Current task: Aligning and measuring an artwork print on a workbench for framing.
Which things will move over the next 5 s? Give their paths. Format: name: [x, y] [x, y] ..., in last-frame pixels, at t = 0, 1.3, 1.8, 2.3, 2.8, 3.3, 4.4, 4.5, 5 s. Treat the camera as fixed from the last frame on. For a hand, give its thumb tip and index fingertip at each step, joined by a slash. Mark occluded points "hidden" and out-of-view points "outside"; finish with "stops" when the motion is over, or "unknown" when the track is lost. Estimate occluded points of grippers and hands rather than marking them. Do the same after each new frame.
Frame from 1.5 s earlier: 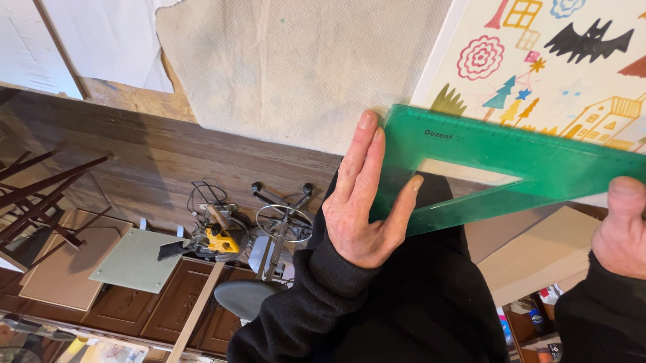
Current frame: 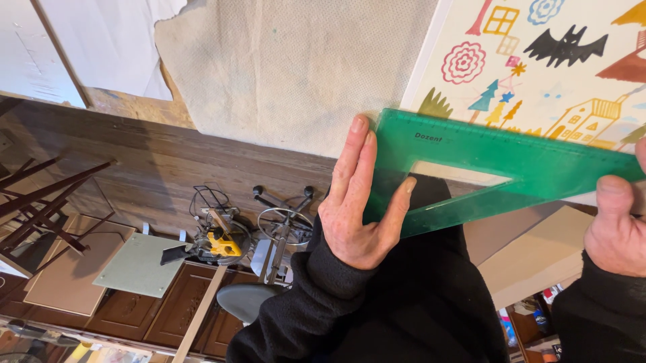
green plastic set square: [474, 161] [466, 164] [474, 165] [465, 179] [445, 196] [452, 204] [402, 159] [394, 136] [334, 206]
left hand: [409, 182]/[374, 136] [407, 184]/[374, 139] [417, 188]/[383, 142] [410, 202]/[376, 161] [396, 213]/[361, 172] [401, 222]/[370, 182] [345, 158]/[324, 55] [340, 122]/outside [308, 129]/[310, 29]
right hand: [610, 184]/[638, 149] [599, 160]/outside [600, 166]/outside [596, 186]/outside [570, 194]/[601, 194] [581, 204]/[613, 208] [610, 252]/[625, 227] [585, 247]/[596, 220] outside

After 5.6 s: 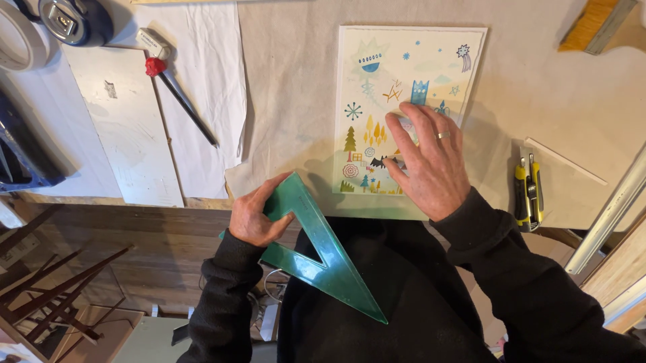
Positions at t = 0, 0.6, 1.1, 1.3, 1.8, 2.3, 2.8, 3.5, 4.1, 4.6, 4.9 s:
green plastic set square: [310, 244] [300, 240] [307, 218] [294, 234] [294, 283] [316, 272] [324, 275] [333, 271] stops
left hand: [295, 214]/[290, 175] [283, 212]/[276, 176] [293, 191]/[288, 148] [276, 208]/[254, 174] [305, 227]/[318, 195] [324, 218]/[328, 179] [328, 219]/[333, 185] [338, 227]/[337, 185] stops
right hand: [387, 158]/[388, 117] [385, 154]/[387, 115] [384, 156]/[385, 115] [384, 155]/[387, 117] [444, 168]/[466, 140] [434, 179]/[461, 154] [435, 174]/[459, 144] [435, 172]/[456, 143] stops

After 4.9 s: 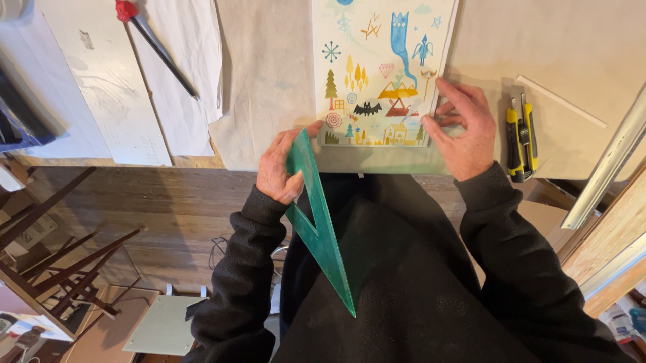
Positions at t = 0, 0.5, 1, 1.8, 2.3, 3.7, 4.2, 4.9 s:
green plastic set square: [317, 215] [318, 215] [316, 218] [297, 211] [283, 219] [330, 206] [333, 207] [261, 204]
left hand: [317, 168]/[318, 132] [318, 169]/[318, 133] [315, 171]/[318, 133] [296, 165]/[297, 132] [274, 178]/[280, 146] [312, 165]/[324, 113] [316, 169]/[318, 114] [232, 173]/[223, 143]
right hand: [420, 115]/[439, 79] [420, 116]/[439, 79] [420, 116]/[439, 81] [395, 118]/[405, 85] [367, 107]/[364, 62] [365, 106]/[362, 56] [362, 109]/[361, 55] [359, 107]/[353, 57]

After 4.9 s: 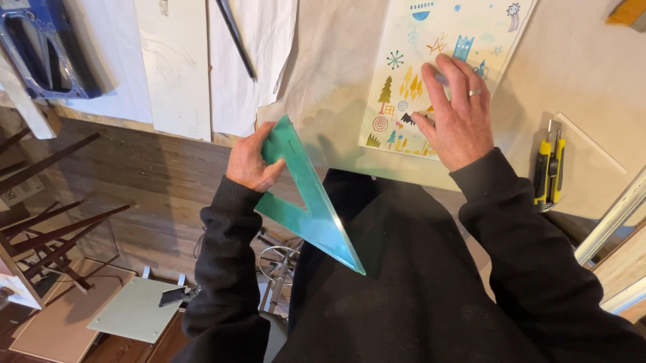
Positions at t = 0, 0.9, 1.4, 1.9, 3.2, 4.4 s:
green plastic set square: [306, 194] [339, 201] [344, 196] [342, 197] [347, 197] [414, 147]
colourful illustrated art print: [439, 69] [439, 69] [447, 74] [443, 74] [442, 74] [452, 73]
left hand: [284, 158]/[281, 128] [355, 157]/[361, 124] [360, 153]/[370, 121] [358, 152]/[372, 122] [358, 153]/[370, 122] [372, 126]/[346, 105]
right hand: [415, 116]/[425, 68] [450, 145]/[496, 107] [452, 151]/[490, 114] [449, 148]/[486, 113] [449, 151]/[486, 115] [525, 200]/[520, 172]

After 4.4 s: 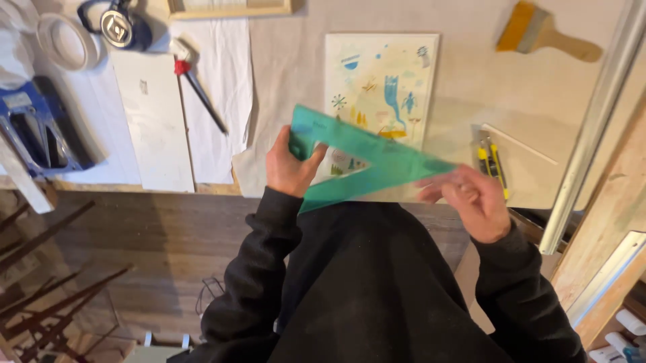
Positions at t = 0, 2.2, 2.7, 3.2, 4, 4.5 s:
green plastic set square: [358, 159] hidden hidden [393, 56] [358, 94] [359, 89]
left hand: [325, 149]/[302, 135] [385, 140]/[400, 105] [386, 143]/[396, 107] [389, 127]/[382, 92] [377, 110]/[371, 78] unknown

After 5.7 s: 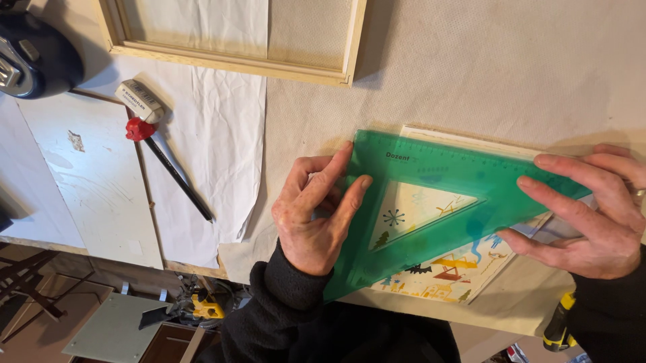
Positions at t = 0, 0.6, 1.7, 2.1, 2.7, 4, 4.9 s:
green plastic set square: [429, 197] [429, 195] [432, 192] [435, 209] [442, 227] [452, 230] [374, 326]
left hand: [367, 187]/[348, 150] [365, 185]/[351, 147] [369, 179]/[356, 143] [369, 196]/[357, 157] [365, 217]/[352, 185] [375, 217]/[365, 186] [322, 317]/[316, 297]
right hand: [506, 224]/[522, 186] [506, 224]/[522, 185] [507, 219]/[528, 179] [506, 232]/[542, 196] [552, 236]/[598, 225] [556, 234]/[606, 222] [474, 337]/[490, 328]

